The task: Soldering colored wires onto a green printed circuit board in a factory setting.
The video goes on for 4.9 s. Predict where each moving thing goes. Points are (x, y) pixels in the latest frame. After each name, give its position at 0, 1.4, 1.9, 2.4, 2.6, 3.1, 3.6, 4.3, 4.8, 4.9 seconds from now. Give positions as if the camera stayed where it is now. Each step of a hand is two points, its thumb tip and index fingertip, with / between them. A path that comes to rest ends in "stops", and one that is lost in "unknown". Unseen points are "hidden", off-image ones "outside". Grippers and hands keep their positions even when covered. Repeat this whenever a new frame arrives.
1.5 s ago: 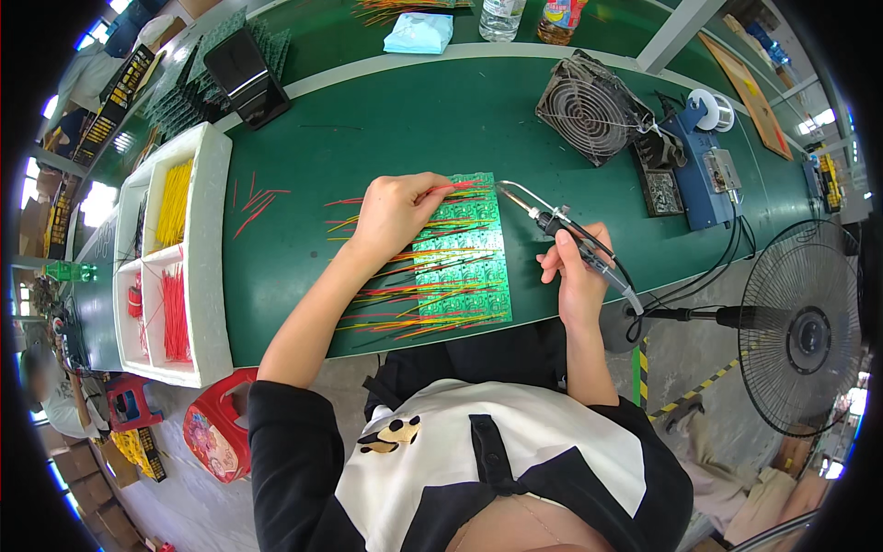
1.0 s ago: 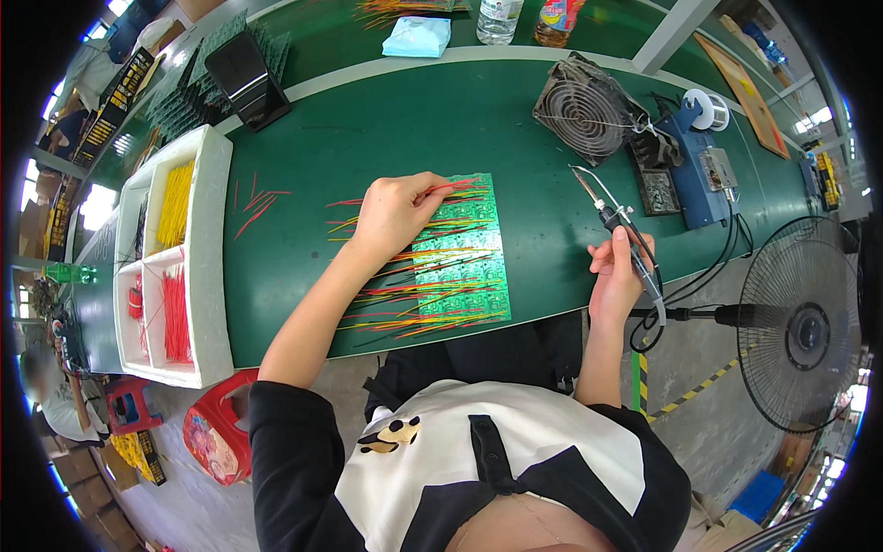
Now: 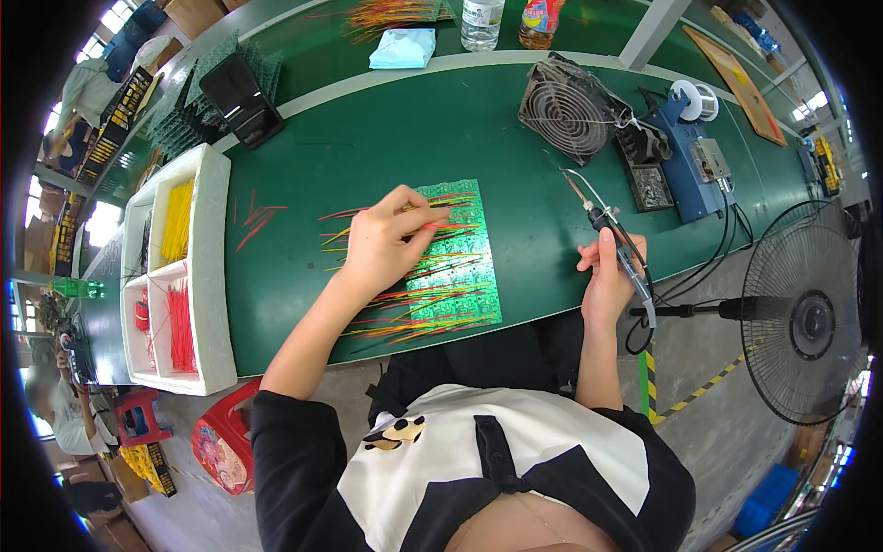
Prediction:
soldering iron with solder feed tube: (602, 219) (542, 254) (553, 250) (611, 230) (611, 231) (607, 229) (596, 242) (552, 274) stops
left hand: (431, 220)/(442, 211) (442, 234)/(450, 224) (444, 235)/(450, 224) (432, 225)/(437, 214) (415, 224)/(409, 217) (438, 264)/(440, 259) (433, 262)/(443, 252) stops
right hand: (609, 230)/(612, 237) (551, 262)/(564, 267) (565, 258)/(572, 266) (619, 238)/(619, 244) (620, 240)/(620, 246) (613, 237)/(618, 244) (604, 254)/(609, 258) (568, 276)/(577, 285) stops

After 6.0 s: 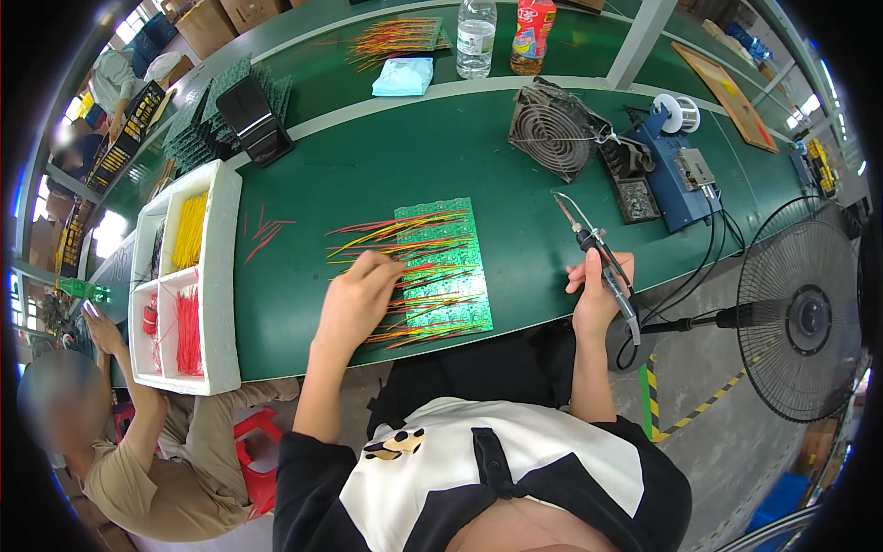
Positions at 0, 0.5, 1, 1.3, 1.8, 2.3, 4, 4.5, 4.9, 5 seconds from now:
soldering iron with solder feed tube: (588, 240) (589, 238) (584, 241) (569, 261) (540, 283) (541, 283) (548, 276) (546, 276) (551, 275) (560, 272)
left hand: (395, 277)/(401, 270) (407, 268)/(413, 262) (424, 269)/(432, 264) stops
right hand: (591, 250)/(599, 258) (593, 247)/(601, 255) (589, 252)/(597, 257) (582, 267)/(587, 273) (553, 287)/(566, 291) (553, 286)/(566, 292) (566, 273)/(576, 280) (563, 273)/(572, 280) (564, 281)/(575, 283) (569, 279)/(579, 280)

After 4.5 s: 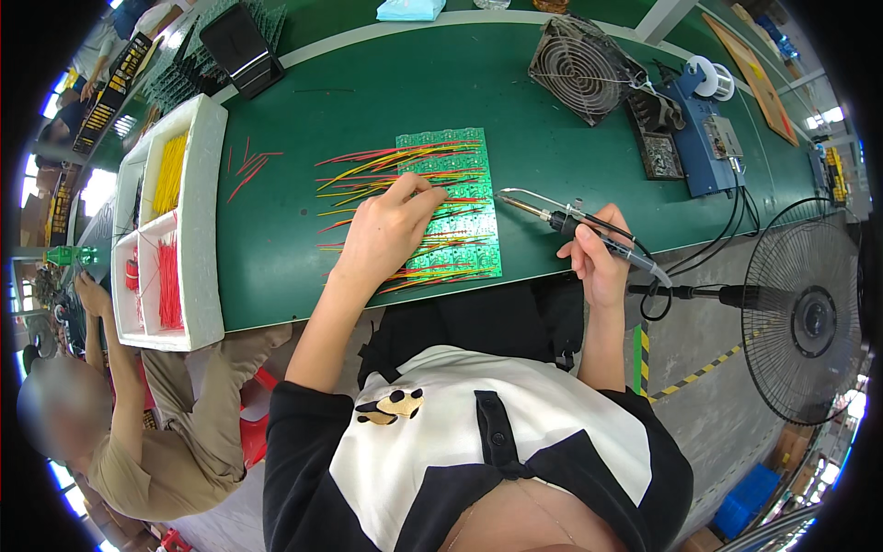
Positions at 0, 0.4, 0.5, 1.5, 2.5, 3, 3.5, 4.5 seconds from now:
soldering iron with solder feed tube: (563, 224) (569, 224) (578, 222) (626, 197) (612, 199) (573, 221) (570, 230) (552, 238)
green circuit board with colored wires: (448, 204) (448, 204) (448, 204) (448, 204) (443, 180) stops
thin red wire: hidden hidden hidden (374, 213) (443, 178) (440, 202) (447, 203) (449, 206)
left hand: (431, 206)/(440, 197) (431, 205)/(440, 197) (431, 205)/(440, 196) (341, 237)/(346, 229) (440, 197)/(450, 187) (433, 211)/(446, 199) stops
right hand: (583, 223)/(591, 232) (582, 232)/(594, 235) (588, 230)/(598, 234) (626, 210)/(633, 217) (612, 213)/(620, 218) (587, 231)/(595, 238) (582, 240)/(590, 245) (563, 247)/(576, 251)

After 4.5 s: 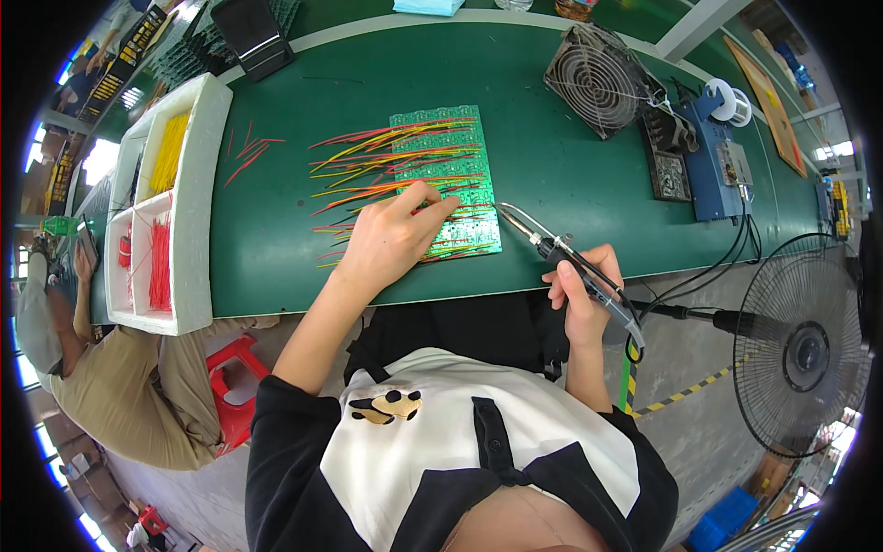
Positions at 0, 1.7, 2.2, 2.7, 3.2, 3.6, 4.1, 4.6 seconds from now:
soldering iron with solder feed tube: (552, 251) (560, 247) (563, 246) (573, 250) (536, 262) (537, 256) (545, 259) (545, 257)
thin red wire: (450, 208) (447, 214) (444, 212) (427, 196) (447, 183) (459, 185) stops
left hand: (439, 214)/(451, 203) (438, 211)/(438, 210) (434, 215)/(429, 209) (420, 204)/(413, 221) (441, 188)/(431, 212) (452, 192)/(438, 216) stops
right hand: (562, 261)/(575, 266) (571, 258)/(580, 264) (573, 257)/(583, 262) (581, 263)/(590, 265) (539, 282)/(560, 269) (539, 276)/(560, 267) (552, 277)/(570, 269) (549, 277)/(569, 268)

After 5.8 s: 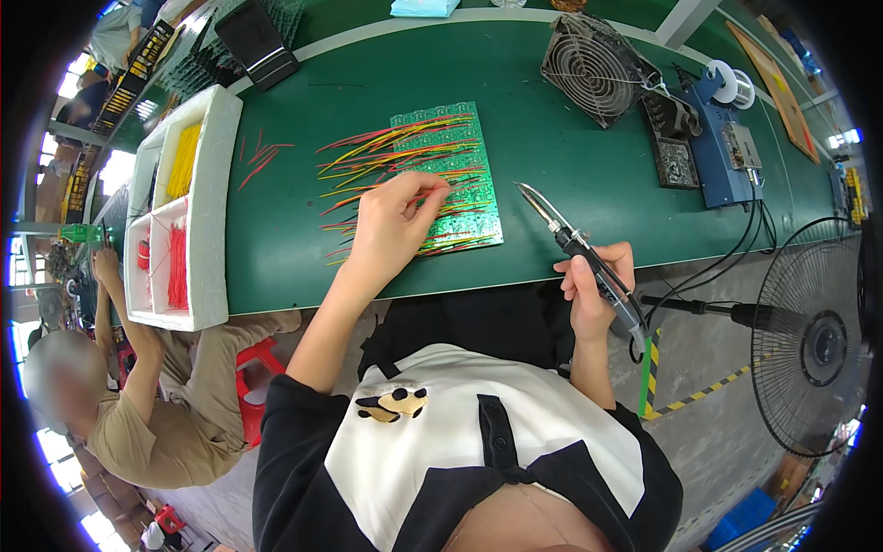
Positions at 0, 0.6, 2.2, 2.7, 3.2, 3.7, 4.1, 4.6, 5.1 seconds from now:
soldering iron with solder feed tube: (570, 241) (559, 242) (556, 246) (563, 243) (573, 241) (605, 238) (618, 232) (626, 223) (609, 237)
left hand: (439, 195)/(438, 191) (443, 207)/(445, 201) (444, 203)/(450, 196) (446, 202)/(450, 194) (447, 202)/(448, 195) (438, 198)/(440, 187) (426, 224)/(432, 215) (449, 240)/(462, 223) (447, 237)/(453, 230)
right hand: (577, 257)/(590, 255) (566, 258)/(581, 255) (562, 260)/(576, 258) (570, 256)/(582, 256) (582, 252)/(592, 257) (614, 251)/(623, 255) (623, 246)/(632, 252) (626, 236)/(636, 242) (613, 253)/(623, 254)

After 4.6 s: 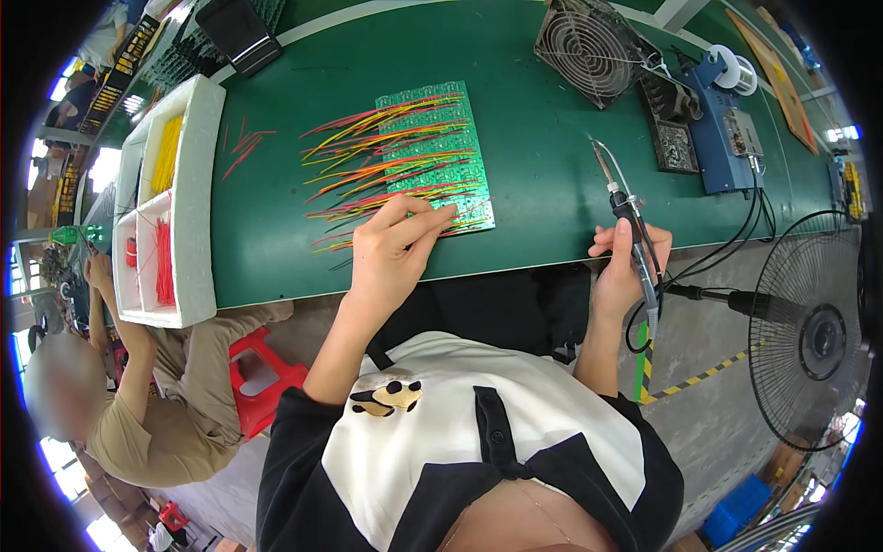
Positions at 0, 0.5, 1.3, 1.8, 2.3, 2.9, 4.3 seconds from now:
soldering iron with solder feed tube: (624, 207) (606, 222) (591, 230) (565, 255) (559, 255) hidden (568, 254)
right hand: (624, 221)/(634, 227) (611, 238)/(621, 239) (600, 244)/(610, 247) (578, 265)/(591, 264) (572, 269)/(588, 266) unknown

